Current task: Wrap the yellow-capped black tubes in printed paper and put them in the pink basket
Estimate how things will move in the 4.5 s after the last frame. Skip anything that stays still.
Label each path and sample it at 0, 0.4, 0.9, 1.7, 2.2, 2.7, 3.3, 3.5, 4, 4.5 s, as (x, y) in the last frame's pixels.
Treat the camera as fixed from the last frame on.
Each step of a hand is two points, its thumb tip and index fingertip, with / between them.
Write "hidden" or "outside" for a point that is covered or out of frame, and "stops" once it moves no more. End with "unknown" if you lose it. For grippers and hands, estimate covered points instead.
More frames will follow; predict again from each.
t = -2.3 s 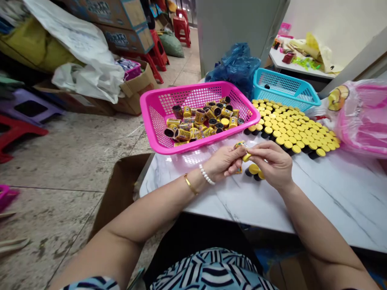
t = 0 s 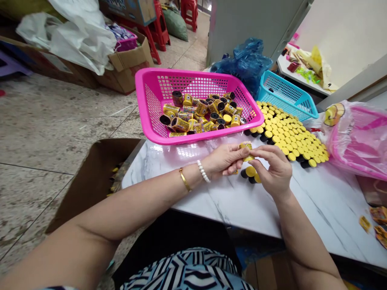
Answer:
yellow-capped black tube: (249, 172) (249, 172) (249, 172) (249, 172) (249, 172) (249, 172) (249, 172) (249, 172) (249, 167) (261, 149)
yellow printed wrapper: hidden hidden hidden (239, 160) (259, 154) (257, 152) (257, 153) (258, 152) (248, 148) (247, 147)
left hand: (255, 146)/(246, 157) (252, 143)/(245, 159) (250, 143)/(244, 156) (239, 159)/(237, 159) (250, 152)/(244, 153) (256, 150)/(248, 154) (255, 152)/(246, 152) (255, 154)/(250, 153) (249, 147)/(244, 149) (245, 144)/(243, 144)
right hand: (252, 159)/(252, 153) (246, 163)/(257, 139) (246, 160)/(245, 148) (268, 146)/(265, 147) (262, 149)/(260, 156) (263, 152)/(259, 154) (263, 151)/(260, 156) (262, 151)/(259, 158) (246, 168)/(246, 162) (269, 153)/(268, 141)

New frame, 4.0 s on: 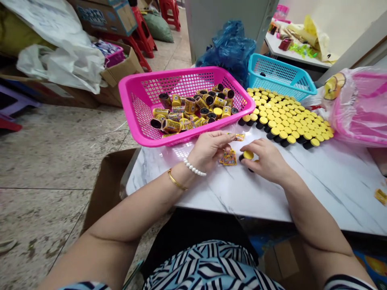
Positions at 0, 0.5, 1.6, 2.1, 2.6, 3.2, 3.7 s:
yellow-capped black tube: (247, 156) (254, 136) (255, 138) (250, 141) (248, 146) (243, 142) (242, 142)
left hand: (239, 135)/(236, 139) (236, 134)/(234, 134) (242, 136)/(242, 143) (249, 144)/(245, 135) (247, 143)/(242, 146) (247, 147)/(243, 142) (248, 147)/(244, 139)
right hand: (243, 158)/(242, 152) (259, 138)/(258, 127) (252, 144)/(253, 124) (248, 150)/(248, 125) (255, 145)/(251, 140) (250, 149)/(251, 135) (247, 155)/(250, 145)

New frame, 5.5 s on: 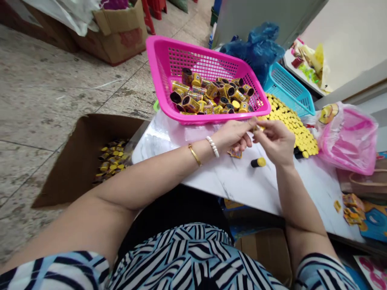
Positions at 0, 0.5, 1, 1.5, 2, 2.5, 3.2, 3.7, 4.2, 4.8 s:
yellow-capped black tube: (258, 163) (258, 163) (258, 163) (258, 163) (258, 163) (258, 163) (277, 140) (269, 141) (265, 144) (259, 142)
yellow printed wrapper: hidden (244, 151) (267, 137) (265, 138) (264, 139) (261, 137) (255, 136) (255, 137) (258, 140) (254, 141)
left hand: (264, 117)/(253, 139) (243, 148)/(241, 149) (261, 136)/(255, 138) (264, 140)/(258, 141) (263, 138)/(257, 135) (263, 141)/(260, 139) (255, 135)/(253, 135) (257, 134)/(254, 135) (260, 134)/(253, 138) (266, 145)/(259, 140)
right hand: (256, 128)/(258, 120) (273, 133)/(268, 136) (267, 136)/(264, 138) (266, 137)/(264, 138) (266, 137)/(262, 141) (260, 141)/(255, 146) (274, 147)/(275, 134) (267, 146)/(272, 138) (260, 152)/(268, 141) (257, 152)/(267, 137)

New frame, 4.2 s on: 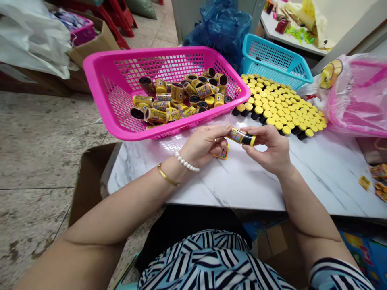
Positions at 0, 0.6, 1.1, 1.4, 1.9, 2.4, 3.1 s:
yellow-capped black tube: (245, 139) (237, 139) (238, 146) (234, 138) (231, 138) (232, 143) (228, 141)
yellow printed wrapper: (237, 135) (234, 137) (237, 145) (234, 137) (231, 136) (231, 140) (229, 140)
left hand: (236, 128)/(232, 134) (245, 140)/(241, 134) (248, 142)/(241, 141) (243, 130)/(236, 136) (244, 134)/(236, 138) (243, 143)/(235, 147) (239, 120)/(233, 141)
right hand: (244, 148)/(250, 134) (241, 148)/(247, 129) (244, 138)/(245, 138) (243, 145)/(242, 132) (239, 140)/(239, 130) (238, 146)/(241, 141) (230, 151)/(233, 132)

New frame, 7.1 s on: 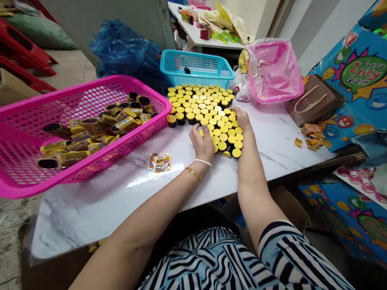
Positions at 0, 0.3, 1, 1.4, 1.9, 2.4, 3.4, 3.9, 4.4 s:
bunch of yellow-capped black tubes: (224, 131) (221, 136) (210, 144) stops
yellow printed wrapper: hidden hidden hidden hidden (163, 163) (166, 180) (173, 221) (170, 222) (168, 217)
left hand: (203, 125)/(201, 125) (197, 127)/(197, 128) (177, 135)/(178, 135) (165, 162)/(164, 158) (159, 165)/(160, 165) (153, 188)/(155, 186) (163, 226)/(161, 227) (158, 234)/(157, 230) (157, 225)/(157, 224)

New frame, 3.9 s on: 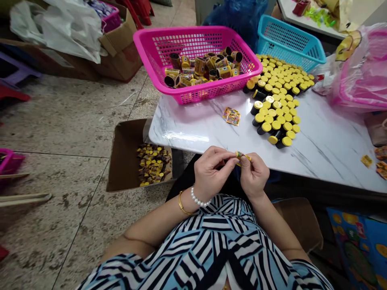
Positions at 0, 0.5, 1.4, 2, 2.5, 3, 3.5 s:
yellow printed wrapper: (243, 157) (240, 154) (248, 146) (247, 144) (246, 148) (248, 141) (249, 140)
yellow-capped black tube: hidden hidden (275, 150) (261, 149) (258, 151) (267, 146) (274, 145)
left hand: (236, 159)/(237, 156) (234, 154)/(234, 153) (248, 144)/(242, 148) (247, 139)/(245, 144) (248, 141)/(243, 148) (249, 138)/(242, 143) (249, 137)/(244, 140)
right hand: (241, 158)/(238, 162) (242, 155)/(240, 157) (280, 152)/(283, 143) (263, 154)/(270, 148) (261, 157)/(272, 147) (275, 148)/(271, 145) (278, 147)/(283, 143)

